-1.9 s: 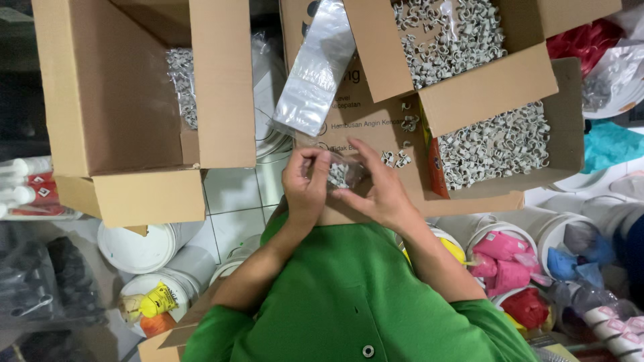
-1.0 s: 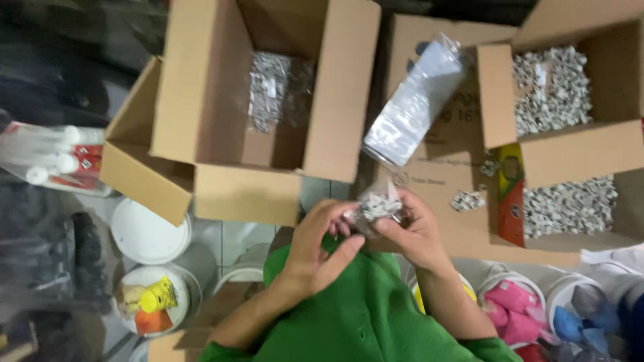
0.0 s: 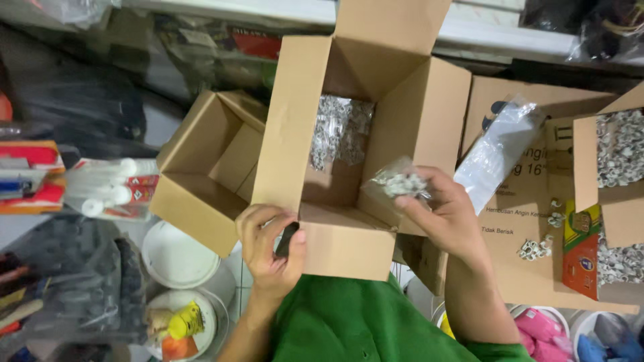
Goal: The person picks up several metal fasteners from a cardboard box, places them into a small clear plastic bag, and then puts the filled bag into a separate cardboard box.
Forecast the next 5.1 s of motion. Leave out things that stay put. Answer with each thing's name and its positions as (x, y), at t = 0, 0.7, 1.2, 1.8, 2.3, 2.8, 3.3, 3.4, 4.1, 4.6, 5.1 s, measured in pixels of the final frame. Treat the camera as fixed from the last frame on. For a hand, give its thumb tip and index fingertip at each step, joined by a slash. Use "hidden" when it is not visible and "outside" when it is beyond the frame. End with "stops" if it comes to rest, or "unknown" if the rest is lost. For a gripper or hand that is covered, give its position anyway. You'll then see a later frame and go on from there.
small clear bag filled with fasteners: (401, 184) (331, 135) (328, 139) (318, 147) stops
left hand: (302, 229)/(292, 217) (323, 218)/(317, 174) (315, 213)/(310, 173) (313, 208)/(308, 170) (317, 212)/(312, 173) (320, 210)/(314, 173) (354, 254)/(360, 234) (361, 260)/(368, 240) (383, 292)/(395, 275) (481, 298)/(495, 278) (487, 217)/(485, 183)
right hand: (401, 199)/(403, 175) (348, 145)/(343, 139) (333, 138)/(332, 140) (322, 145)/(323, 148) (319, 131)/(320, 133) (338, 189)/(340, 165) (422, 235)/(424, 228) (413, 240)/(412, 233) (416, 268)/(416, 261) (502, 270)/(505, 263) (537, 259)/(549, 242)

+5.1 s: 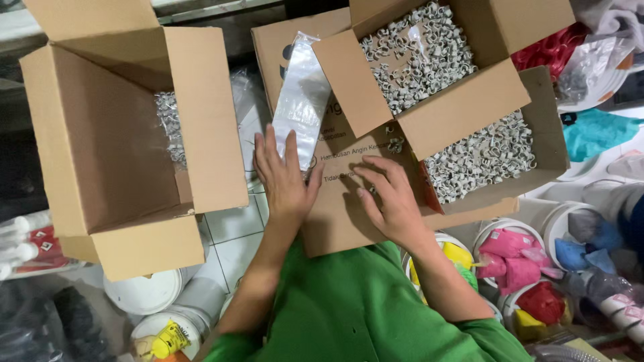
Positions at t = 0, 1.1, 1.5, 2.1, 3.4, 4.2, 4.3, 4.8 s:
small clear plastic bag: hidden hidden (300, 117) (302, 117) (330, 201) (324, 197) (322, 199) (326, 192)
stack of empty clear plastic bags: (301, 101) (300, 154) (302, 154) (302, 154) (297, 99) stops
left hand: (319, 163)/(291, 132) (311, 201)/(280, 162) (311, 202)/(279, 162) (312, 202)/(279, 163) (318, 201)/(322, 197) (307, 192)/(311, 195) (303, 191)/(308, 195) (311, 195)/(314, 191)
right hand: (362, 189)/(359, 168) (317, 104)/(316, 93) (314, 107)/(318, 101) (319, 102)/(319, 90) (341, 193)/(348, 173) (340, 191)/(342, 177) (339, 190)/(337, 181) (343, 178)/(347, 169)

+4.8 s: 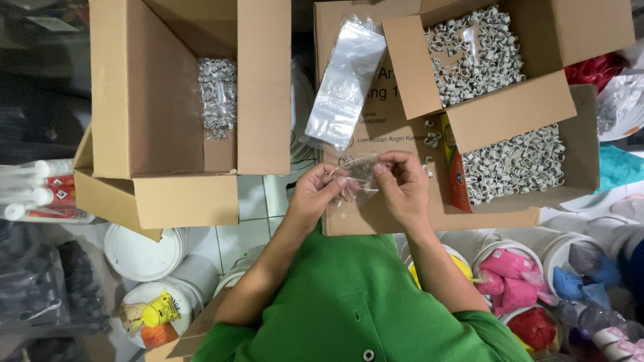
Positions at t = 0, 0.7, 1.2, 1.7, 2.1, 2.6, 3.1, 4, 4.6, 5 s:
small clear plastic bag: (357, 179) (355, 188) (354, 185) (356, 180) (362, 184) (371, 188) (357, 199) (380, 196) (381, 191) (377, 189)
small bunch of grey fasteners: (429, 169) (429, 169) (429, 169) (429, 169) (429, 169) (429, 169) (429, 169) (429, 169) (417, 168) (407, 161)
left hand: (343, 180)/(346, 176) (341, 180)/(347, 171) (332, 173)/(338, 177) (335, 170)/(343, 174) (339, 173)/(352, 175) (375, 208)/(356, 150) (350, 204)/(362, 163) (370, 192)/(376, 173) (376, 190)/(375, 170) (372, 187)/(368, 163)
right hand: (377, 169)/(382, 161) (386, 173)/(374, 169) (391, 177)/(374, 177) (379, 176)/(371, 172) (378, 188)/(367, 183) (386, 183)/(375, 169) (372, 206)/(355, 196) (392, 197)/(382, 183) (408, 180)/(417, 156) (414, 177)/(424, 151)

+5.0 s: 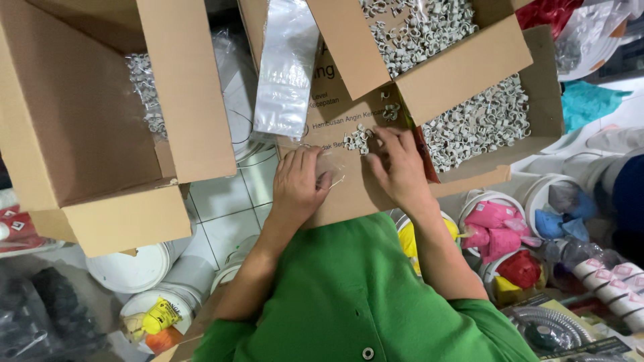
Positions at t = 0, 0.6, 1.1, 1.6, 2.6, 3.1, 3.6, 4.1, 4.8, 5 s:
small clear plastic bag: (333, 175) (337, 170) (337, 170) (333, 169) (330, 165) (328, 163) (327, 162) (329, 165) (321, 163) (321, 162)
small bunch of grey fasteners: (358, 140) (354, 137) (354, 137) (356, 139) (347, 138) (348, 142) (346, 143) (340, 147) (343, 140) (348, 140)
right hand: (370, 155)/(375, 126) (370, 141)/(370, 126) (376, 139)/(378, 130) (374, 143)/(373, 133) (362, 147)/(357, 138) (360, 145)/(354, 131) (357, 150)/(358, 140) (340, 165)/(337, 154) (343, 149)/(340, 126) (337, 145)/(335, 129)

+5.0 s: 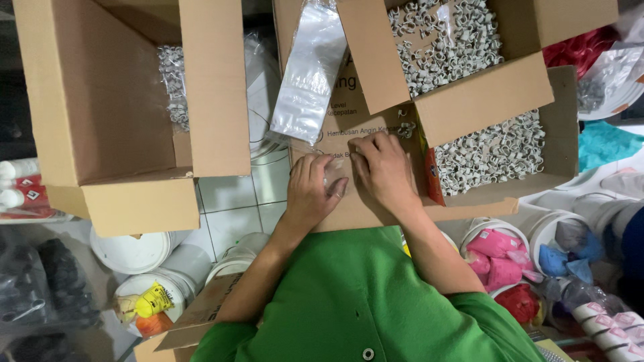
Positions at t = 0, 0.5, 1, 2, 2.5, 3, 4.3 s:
small bunch of grey fasteners: (365, 155) (374, 157) (376, 156) (375, 156) (372, 162) (347, 174) (329, 180)
right hand: (354, 158)/(353, 143) (376, 149)/(375, 141) (390, 146)/(386, 138) (387, 153)/(382, 134) (377, 152)/(378, 142) (357, 180)/(355, 169) (371, 159)/(371, 150)

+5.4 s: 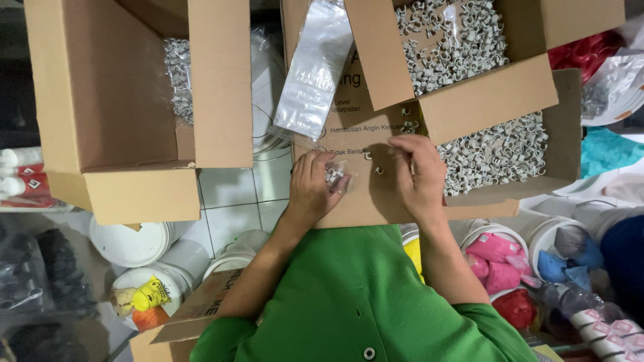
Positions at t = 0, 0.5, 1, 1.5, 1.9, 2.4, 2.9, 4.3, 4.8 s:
small clear plastic bag: (338, 175) (338, 174) (338, 177) (338, 177) (335, 168) (359, 137) (349, 142) (338, 164) (338, 166)
small bunch of grey fasteners: (333, 175) (334, 174) (334, 176) (334, 176) (330, 167) (359, 140) (331, 145) (321, 166) (322, 168)
left hand: (346, 178)/(331, 154) (347, 178)/(331, 154) (348, 179)/(332, 155) (346, 183)/(330, 155) (351, 173)/(323, 148) (319, 138)/(346, 120) (317, 143)/(327, 132) (303, 154)/(319, 151) (303, 156)/(320, 154)
right hand: (395, 152)/(390, 141) (378, 157)/(376, 149) (369, 173)/(367, 165) (358, 177)/(359, 165) (342, 186)/(357, 145) (368, 148)/(374, 133) (360, 161)/(378, 133) (377, 156)/(383, 134) (363, 151)/(367, 122)

